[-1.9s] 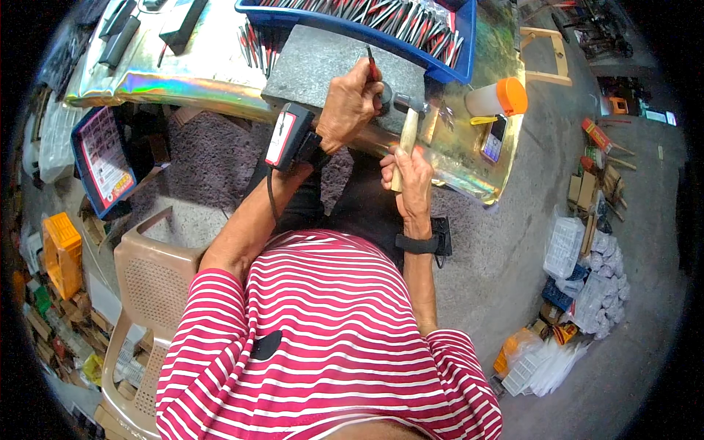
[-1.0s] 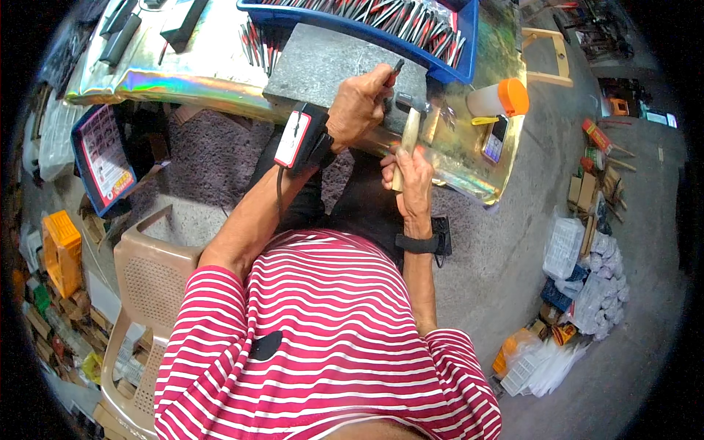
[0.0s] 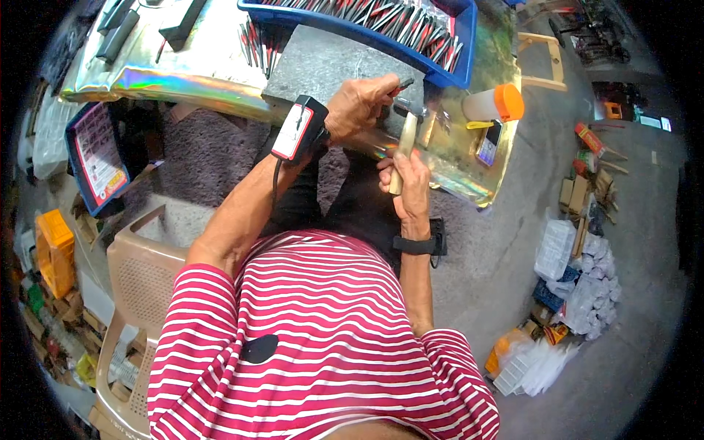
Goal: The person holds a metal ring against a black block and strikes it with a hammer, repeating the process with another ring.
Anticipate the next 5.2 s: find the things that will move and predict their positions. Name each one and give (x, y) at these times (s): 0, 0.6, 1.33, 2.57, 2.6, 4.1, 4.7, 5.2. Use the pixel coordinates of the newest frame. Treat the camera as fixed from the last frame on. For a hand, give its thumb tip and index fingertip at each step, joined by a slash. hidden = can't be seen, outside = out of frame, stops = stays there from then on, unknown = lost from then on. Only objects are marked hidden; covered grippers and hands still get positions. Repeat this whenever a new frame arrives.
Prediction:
hammer with wooden handle: (407, 136) (444, 126) (553, 110) (409, 125) (407, 124) (408, 133) stops
left hand: (386, 101)/(390, 93) (392, 100)/(391, 93) (390, 102)/(392, 95) (387, 97)/(392, 82) (387, 91)/(390, 77) (264, 52)/(256, 46) (254, 54)/(246, 45) (242, 66)/(242, 57)
right hand: (401, 151)/(392, 155) (445, 144)/(431, 148) (531, 162)/(539, 146) (415, 142)/(402, 151) (413, 143)/(400, 150) (429, 159)/(411, 160) (450, 136)/(448, 134) (450, 136)/(451, 137)

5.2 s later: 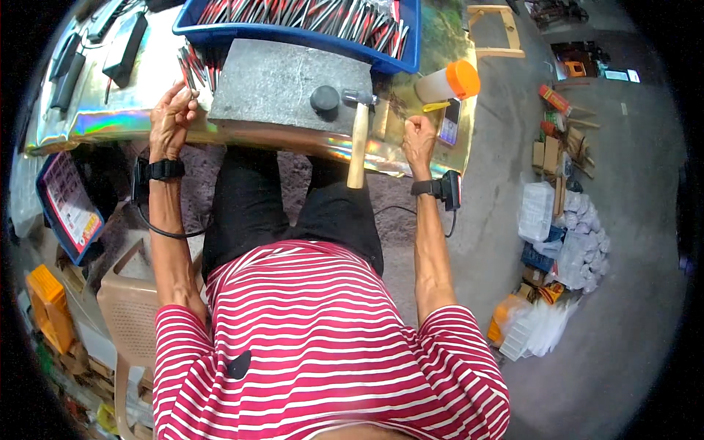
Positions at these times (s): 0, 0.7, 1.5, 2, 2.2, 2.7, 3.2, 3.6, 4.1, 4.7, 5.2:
slim red and black metal tool: (188, 77) (176, 87) (193, 96) (192, 99) (207, 102) (286, 122) (310, 117) (308, 117) (271, 121) (252, 123) (299, 133)
left hand: (187, 91)/(187, 80) (182, 100)/(183, 82) (205, 112)/(205, 100) (202, 114)/(203, 103) (219, 117)/(216, 102) (299, 150)/(299, 136) (324, 140)/(324, 140) (317, 136)/(316, 139) (285, 133)/(288, 136) (269, 135)/(272, 136) (312, 149)/(316, 152)
right hand: (408, 121)/(410, 122) (416, 118)/(412, 125) (407, 126)/(408, 122) (413, 146)/(414, 148) (407, 143)/(408, 147) (379, 150)/(380, 151) (331, 140)/(338, 139) (335, 150)/(339, 143) (422, 205)/(429, 199) (403, 211)/(402, 210) (349, 186)/(343, 177)

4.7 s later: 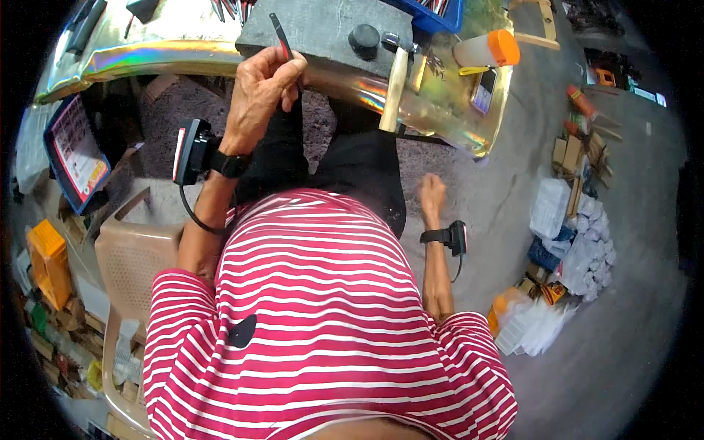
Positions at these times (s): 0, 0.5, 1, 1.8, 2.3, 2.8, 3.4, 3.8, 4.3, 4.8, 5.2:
slim red and black metal tool: (285, 49) (337, 61) (346, 59) (327, 44) (307, 39) (293, 44) (302, 52) (306, 58) (306, 54) (342, 25) (346, 13)
small metal ring: hidden hidden (367, 90) (356, 72) (355, 67) (351, 63) (352, 63) hidden hidden hidden hidden
left hand: (303, 63)/(305, 66) (350, 78)/(353, 83) (356, 67)/(364, 77) (341, 60)/(351, 60) (321, 49)/(332, 53) (313, 42)/(324, 53) (316, 47)/(336, 57) (323, 52)/(346, 62) (336, 55)/(342, 60) (357, 40)/(356, 40) (363, 27)/(362, 29)
right hand: (425, 177)/(424, 176) (384, 125)/(378, 115) (382, 81)/(377, 72) (366, 65)/(362, 55) (367, 60)/(358, 56) (355, 63)/(354, 60) (358, 65)/(357, 67) (363, 67)/(361, 69) (367, 64)/(363, 66) (373, 60)/(364, 52) (382, 64)/(375, 54)

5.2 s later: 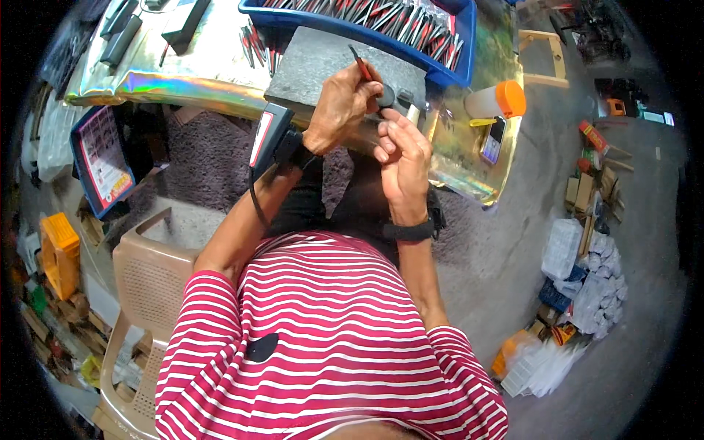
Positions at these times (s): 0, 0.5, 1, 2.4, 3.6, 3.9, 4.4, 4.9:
hammer with wooden handle: (412, 114) (412, 114) (412, 114) (419, 131) (556, 117) (476, 112) (423, 131) (410, 138)
left hand: (379, 85)/(378, 86) (383, 87)/(381, 87) (384, 86)/(381, 86) (397, 112)/(396, 96) (396, 103)/(400, 94) (398, 101)/(400, 91) (394, 91)/(395, 78) outside
right hand: (395, 122)/(389, 112) (396, 149)/(391, 140) (392, 154)/(388, 145) (418, 142)/(410, 139) (533, 146)/(530, 135) (465, 143)/(473, 149) (423, 135)/(407, 143) (410, 139)/(394, 148)

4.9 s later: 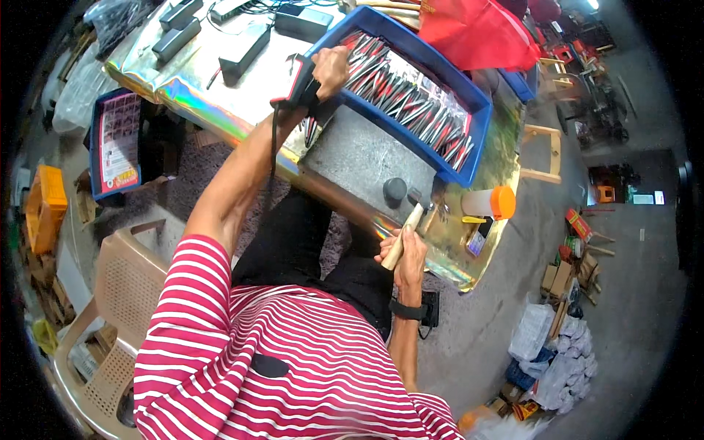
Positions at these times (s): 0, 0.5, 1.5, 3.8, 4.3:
left hand: (347, 59)/(340, 60) (336, 53)/(329, 57) (301, 118)/(297, 106) (379, 193)/(382, 189) (377, 193)/(382, 189)
right hand: (410, 227)/(394, 232) (411, 228)/(395, 232) (433, 239)/(427, 237) (400, 211)/(401, 212) (398, 212)/(399, 213)

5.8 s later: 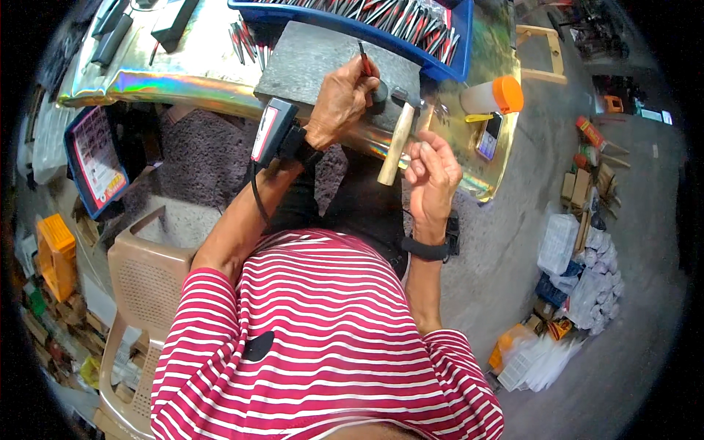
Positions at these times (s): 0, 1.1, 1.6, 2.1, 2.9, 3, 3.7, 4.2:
hammer with wooden handle: (399, 133) (399, 133) (399, 133) (399, 133) (402, 132) (402, 131) (475, 118) (608, 170)
slim red and black metal tool: (365, 65) (367, 65) (367, 66) (372, 66) (392, 77) (393, 74) (397, 89) hidden
left hand: (376, 81)/(374, 78) (378, 80)/(375, 80) (380, 79)/(376, 78) (378, 82)/(376, 81) (383, 92)/(386, 83) (382, 96)/(385, 86) (387, 98)/(388, 92) unknown
right hand: (427, 144)/(424, 133) (412, 151)/(410, 144) (408, 149)/(406, 146) (408, 148)/(400, 151) (391, 141)/(385, 152) (389, 142)/(383, 148) (461, 150)/(466, 145) (528, 165)/(541, 157)

